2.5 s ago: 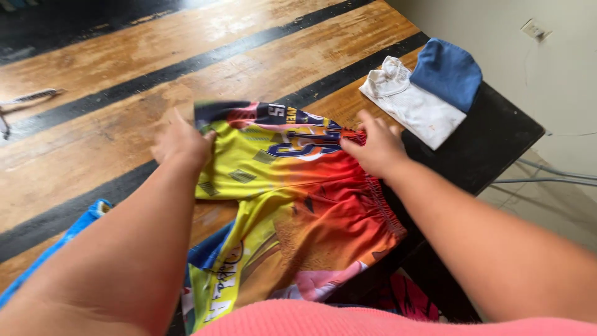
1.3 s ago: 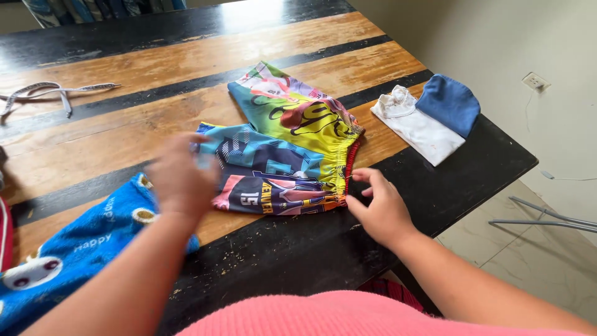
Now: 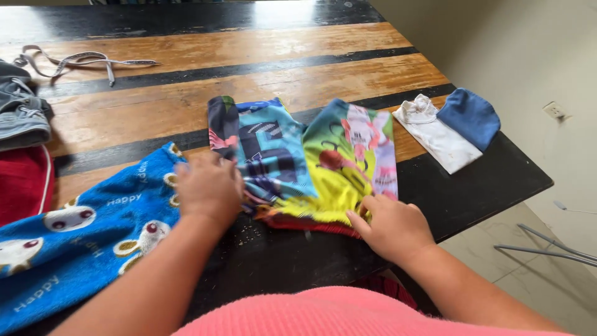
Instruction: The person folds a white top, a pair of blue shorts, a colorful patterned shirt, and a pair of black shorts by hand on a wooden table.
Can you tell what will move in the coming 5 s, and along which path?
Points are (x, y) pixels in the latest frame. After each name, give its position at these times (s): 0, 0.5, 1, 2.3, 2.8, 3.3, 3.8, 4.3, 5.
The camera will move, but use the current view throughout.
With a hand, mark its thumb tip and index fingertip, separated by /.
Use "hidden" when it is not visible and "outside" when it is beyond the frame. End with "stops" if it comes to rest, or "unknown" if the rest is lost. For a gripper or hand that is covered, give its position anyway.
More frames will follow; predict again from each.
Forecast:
colorful patterned shorts: (303, 168) (302, 171) (305, 165) (302, 172) (258, 174) (260, 182) (255, 176) (248, 181) (251, 239)
left hand: (238, 173)/(226, 167) (214, 147)/(202, 150) (224, 113)/(214, 115) (287, 238)/(299, 196) (250, 225)/(245, 186) (210, 232)/(195, 191) (186, 238)/(193, 215) (170, 244)/(171, 229) (140, 283)/(131, 282)
right hand: (352, 217)/(367, 215) (315, 227)/(311, 195) (317, 221)/(315, 188) (356, 197)/(385, 159) (265, 250)/(251, 213) (341, 183)/(347, 148) (306, 254)/(292, 218) (352, 222)/(337, 214) (291, 137)/(291, 145)

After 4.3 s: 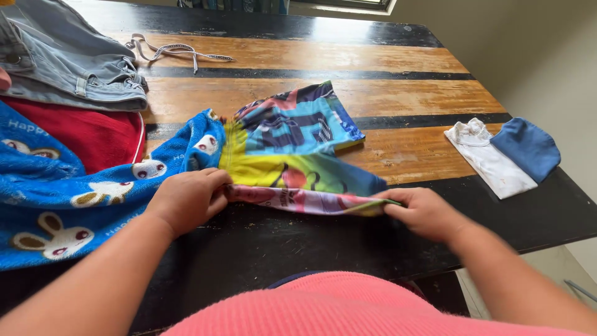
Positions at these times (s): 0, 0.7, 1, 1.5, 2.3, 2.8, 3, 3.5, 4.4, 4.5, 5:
colorful patterned shorts: (298, 157) (293, 208) (285, 206) (293, 209) (274, 199) (351, 73) (353, 122) (330, 181) (337, 192) (336, 193) (343, 191)
left hand: (225, 198)/(228, 187) (200, 224)/(190, 224) (197, 218)/(185, 213) (210, 227)/(199, 215) (186, 185)/(179, 180) (242, 58)/(244, 47) (262, 145)/(264, 133) (258, 199)/(253, 194) (272, 231)/(269, 225) (272, 238)/(268, 232) (296, 212)/(277, 171)
right hand: (386, 210)/(373, 202) (340, 125)/(338, 134) (315, 133)/(321, 133) (316, 134)/(322, 133) (346, 149)/(348, 145) (440, 67)/(452, 62) (432, 146)/(428, 139) (418, 224)/(412, 217) (438, 230)/(435, 207) (425, 220)/(426, 194) (323, 193)/(312, 169)

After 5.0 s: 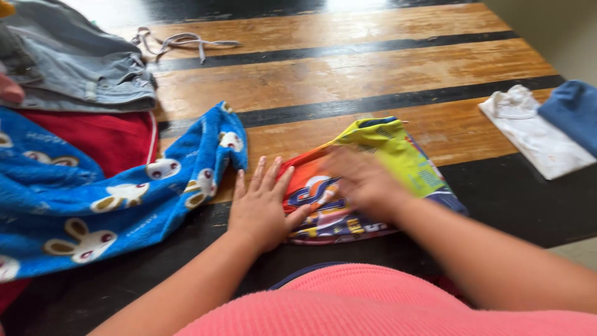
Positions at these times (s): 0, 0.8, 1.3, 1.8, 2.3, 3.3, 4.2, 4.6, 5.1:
colorful patterned shorts: (359, 185) (364, 186) (369, 185) (356, 194) (340, 195) (313, 186) (315, 172) (312, 174) (313, 190)
left hand: (309, 209)/(288, 165) (321, 217)/(292, 165) (320, 217)/(289, 166) (318, 217)/(275, 196) (318, 200)/(326, 170) (305, 185)/(283, 149) (270, 157)/(271, 127) (270, 247)/(294, 209) (287, 239)/(293, 228)
right hand: (337, 187)/(325, 162) (378, 176)/(382, 148) (325, 232)/(316, 202) (428, 179)/(432, 148) (357, 215)/(356, 181) (332, 179)/(333, 149) (356, 139)/(352, 116) (367, 246)/(344, 213) (372, 242)/(350, 231)

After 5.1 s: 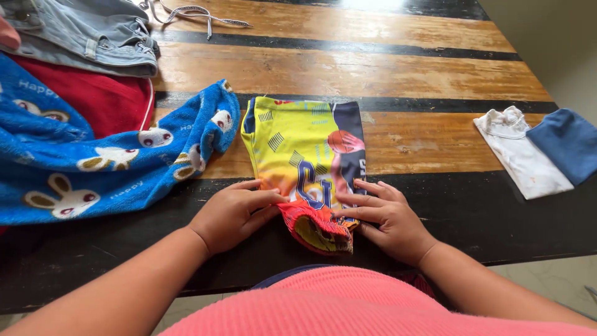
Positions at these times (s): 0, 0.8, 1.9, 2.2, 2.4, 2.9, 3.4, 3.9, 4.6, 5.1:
colorful patterned shorts: (308, 168) (303, 168) (295, 161) (299, 158) (319, 140) (374, 148) (350, 169) (348, 169) (351, 166) (356, 173)
left hand: (275, 213)/(283, 203) (272, 152)/(268, 134) (270, 219)/(280, 168) (259, 181)/(263, 167) (313, 129)/(317, 112) (319, 72)/(323, 85) (302, 139)/(289, 111) (336, 216)/(341, 159) (310, 187)/(329, 166) (333, 223)/(347, 185)
right hand: (360, 227)/(339, 214) (343, 163)/(346, 143) (302, 192)/(308, 150) (303, 217)/(307, 150) (312, 161)/(307, 134) (459, 120)/(427, 101) (405, 173)/(407, 158) (360, 189)/(360, 163) (419, 199)/(384, 168) (410, 204)/(404, 169)

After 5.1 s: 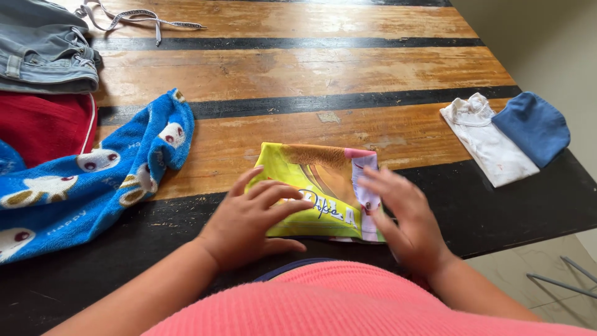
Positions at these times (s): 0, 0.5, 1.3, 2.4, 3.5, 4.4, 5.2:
colorful patterned shorts: (317, 191) (314, 158) (440, 44) (475, 11) hidden (439, 66) (439, 66)
blue bunny-print fleece garment: (89, 185) (89, 185) (89, 185) (89, 185) (81, 181) (96, 173) outside
left hand: (299, 246)/(309, 205) (295, 179)/(298, 164) (401, 89)/(391, 63) (398, 86)/(396, 52) (104, 219)/(99, 207) outside (205, 109)/(192, 108)
right hand: (375, 217)/(364, 182) (340, 167)/(330, 145) (420, 105)/(422, 85) (407, 84)/(408, 63) (172, 244)/(135, 192) (183, 197)/(157, 176) (187, 145)/(179, 125)

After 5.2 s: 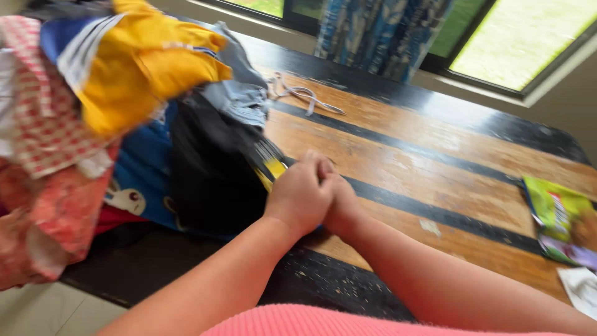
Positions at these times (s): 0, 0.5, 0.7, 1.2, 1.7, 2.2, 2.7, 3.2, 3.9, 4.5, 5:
blue bunny-print fleece garment: (145, 177) (145, 177) (225, 197) (255, 204) (284, 218) (308, 227) stops
black shorts with yellow trim: (219, 168) (380, 262) (394, 284) outside (434, 327) (433, 305) (406, 290) (404, 294) (404, 287) (396, 283) (359, 260)
left hand: (331, 177)/(320, 171) (341, 238)/(345, 211) (351, 239)/(350, 200) (364, 270)/(362, 264) (366, 268)/(370, 247) (352, 221)/(327, 211) (331, 206)/(319, 206) (345, 200)/(354, 215) (339, 235)/(333, 194) (353, 262)/(345, 214) (292, 207)/(284, 178)
right hand: (299, 195)/(300, 177) (491, 256)/(477, 265) (488, 279)/(532, 284) outside (528, 268)/(560, 246) (403, 303)/(430, 268) (412, 300)/(444, 272) (473, 247)/(495, 234) (438, 218)/(447, 205) (479, 274)/(499, 253) (389, 321)/(413, 290)

